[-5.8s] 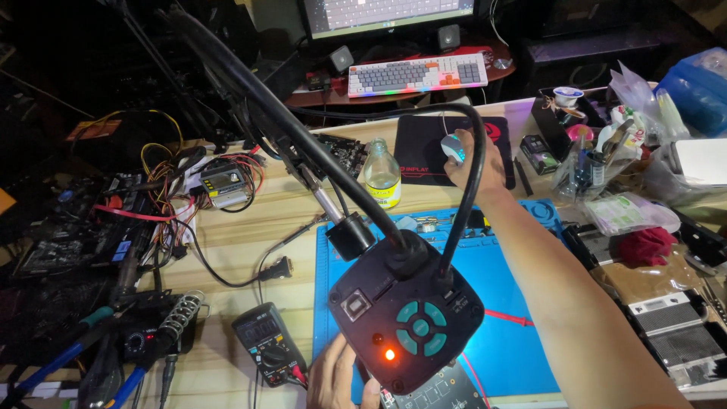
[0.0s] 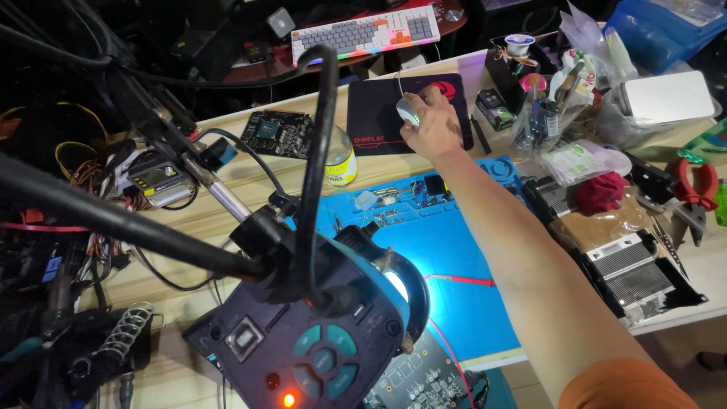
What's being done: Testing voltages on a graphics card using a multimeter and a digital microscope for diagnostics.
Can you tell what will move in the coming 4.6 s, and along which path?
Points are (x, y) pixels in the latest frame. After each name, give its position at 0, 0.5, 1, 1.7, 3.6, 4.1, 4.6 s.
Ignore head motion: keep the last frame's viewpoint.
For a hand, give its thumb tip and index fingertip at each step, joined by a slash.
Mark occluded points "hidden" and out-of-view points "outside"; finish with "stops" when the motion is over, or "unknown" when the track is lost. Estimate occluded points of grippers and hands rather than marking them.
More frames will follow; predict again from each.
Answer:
graphics card with red-edged circuit board: hidden hidden (404, 373) (401, 370) hidden hidden (398, 357)

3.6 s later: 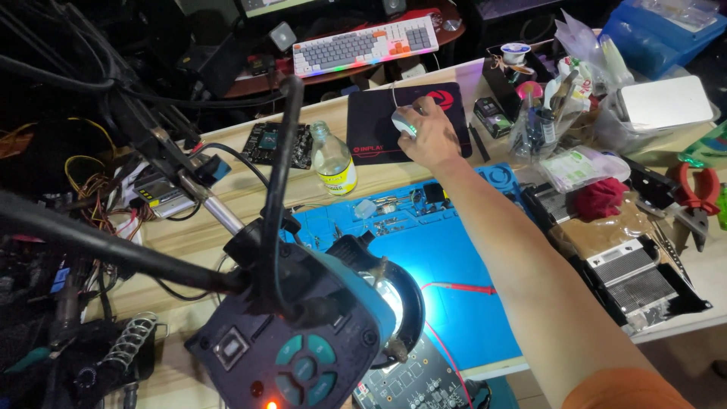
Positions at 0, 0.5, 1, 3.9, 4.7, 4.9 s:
white computer mouse with LED lights: (406, 123) (406, 123) (410, 120) (425, 130) (411, 113) (409, 115)
graphics card with red-edged circuit board: hidden hidden (402, 367) (386, 342) stops
right hand: (404, 135)/(400, 112) (405, 134)/(401, 109) (401, 128)/(414, 94) outside (396, 112)/(419, 76) (399, 122)/(418, 87)

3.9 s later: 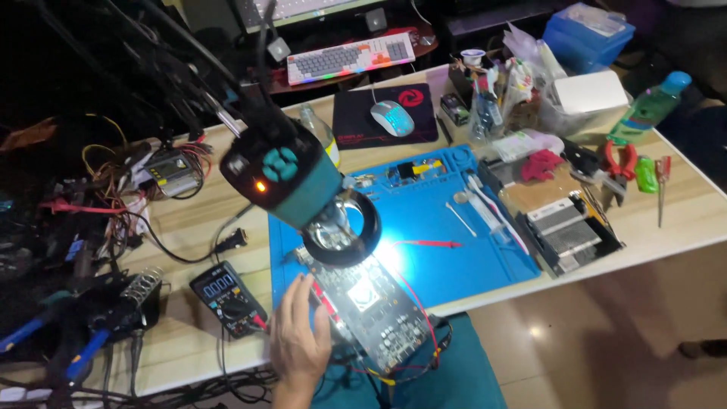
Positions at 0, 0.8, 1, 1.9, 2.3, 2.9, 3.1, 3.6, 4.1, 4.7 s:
right hand: outside (375, 112)/(394, 82) (378, 121)/(393, 91) (382, 126)/(390, 97) (384, 124)/(391, 97) (379, 123)/(388, 97) (380, 123)/(387, 98) (384, 124)/(389, 99) (383, 123)/(389, 98) (373, 119)/(388, 98)

